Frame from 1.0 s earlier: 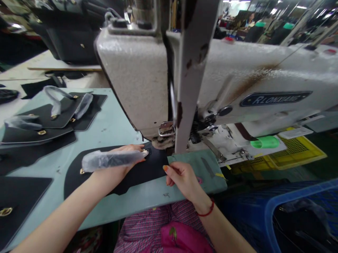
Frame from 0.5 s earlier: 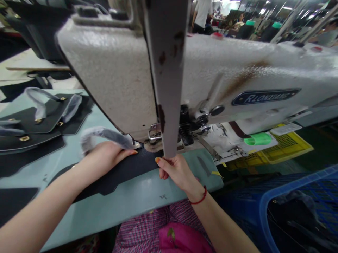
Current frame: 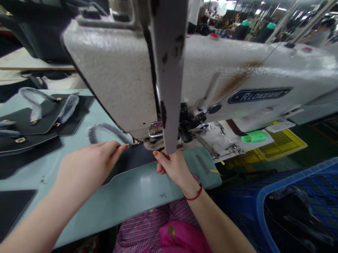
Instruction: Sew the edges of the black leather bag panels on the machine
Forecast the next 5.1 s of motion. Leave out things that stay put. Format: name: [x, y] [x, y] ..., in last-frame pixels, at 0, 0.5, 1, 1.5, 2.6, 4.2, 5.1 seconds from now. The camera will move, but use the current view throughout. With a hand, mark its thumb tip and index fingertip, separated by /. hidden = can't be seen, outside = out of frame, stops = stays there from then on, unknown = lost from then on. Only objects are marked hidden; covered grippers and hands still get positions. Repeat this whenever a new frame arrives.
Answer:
black leather bag panel with plastic-wrapped handle: [117, 165] [117, 164] [117, 165] [118, 166] [114, 166] [146, 205] [157, 201]
left hand: [128, 157]/[120, 166] [151, 157]/[147, 171] [152, 157]/[149, 168] [153, 156]/[148, 170] [151, 148]/[148, 160] [154, 148]/[156, 138] [151, 179]/[152, 173]
right hand: [153, 151]/[158, 167] [155, 151]/[159, 167] [155, 154]/[158, 165] [161, 158]/[161, 168] [162, 172]/[160, 179] [152, 156]/[158, 170] [161, 191]/[160, 180]

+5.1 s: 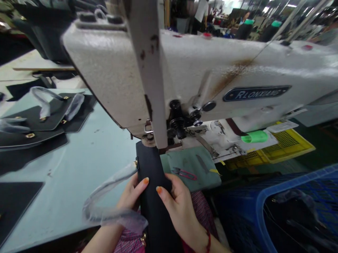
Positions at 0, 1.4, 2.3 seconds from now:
black leather bag panel with plastic-wrapped handle: [155, 197] [152, 194] [148, 178]
left hand: [150, 176]/[151, 170] [152, 165]/[150, 163] [147, 143]/[146, 143]
right hand: [159, 187]/[159, 177] [158, 175]/[163, 188] [153, 152]/[155, 163]

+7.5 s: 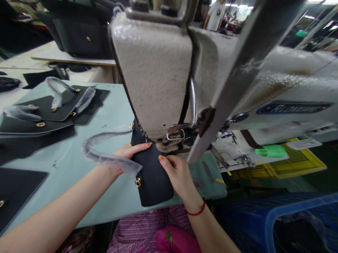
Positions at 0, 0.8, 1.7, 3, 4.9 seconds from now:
black leather bag panel with plastic-wrapped handle: [153, 163] [154, 160] [153, 161] [150, 152] [146, 162]
left hand: [151, 148]/[155, 145] [157, 156]/[153, 148] [157, 156]/[154, 151] [146, 132]/[148, 127] [157, 175]/[155, 179]
right hand: [161, 156]/[165, 171] [174, 152]/[175, 157] [175, 152]/[176, 157] [165, 171]/[160, 178] [168, 175]/[165, 189]

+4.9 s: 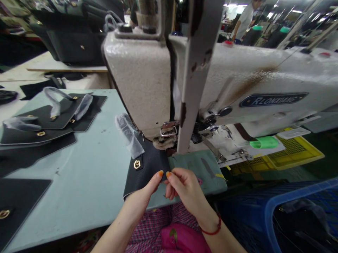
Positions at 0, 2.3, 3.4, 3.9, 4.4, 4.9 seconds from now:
black leather bag panel with plastic-wrapped handle: [146, 162] [129, 171] [129, 176] [125, 182] [124, 177] [124, 172]
right hand: [167, 172]/[166, 185] [175, 166]/[170, 168] [161, 153]/[167, 166] [162, 152]/[169, 165] [164, 159]/[174, 172] [166, 160]/[172, 173]

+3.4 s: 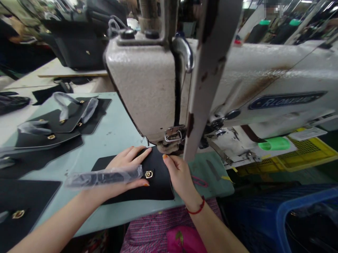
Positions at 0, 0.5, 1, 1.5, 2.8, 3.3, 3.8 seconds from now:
black leather bag panel with plastic-wrapped handle: [135, 179] [130, 185] [129, 180] [129, 175] [121, 164] [116, 161] [115, 162]
left hand: [148, 183]/[152, 149] [152, 183]/[149, 152] [152, 181]/[149, 152] [151, 170]/[147, 145] unknown
right hand: [165, 155]/[171, 169] [166, 155]/[173, 167] [169, 161]/[179, 175] [170, 163]/[177, 176] [166, 153]/[166, 172] [165, 151]/[162, 164] [167, 155]/[163, 169]

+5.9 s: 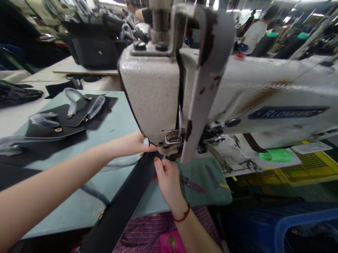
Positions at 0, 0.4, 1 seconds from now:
black leather bag panel with plastic-wrapped handle: [127, 197] [137, 204] [167, 208]
right hand: [157, 158]/[159, 174] [159, 160]/[165, 175] [167, 169]/[177, 181]

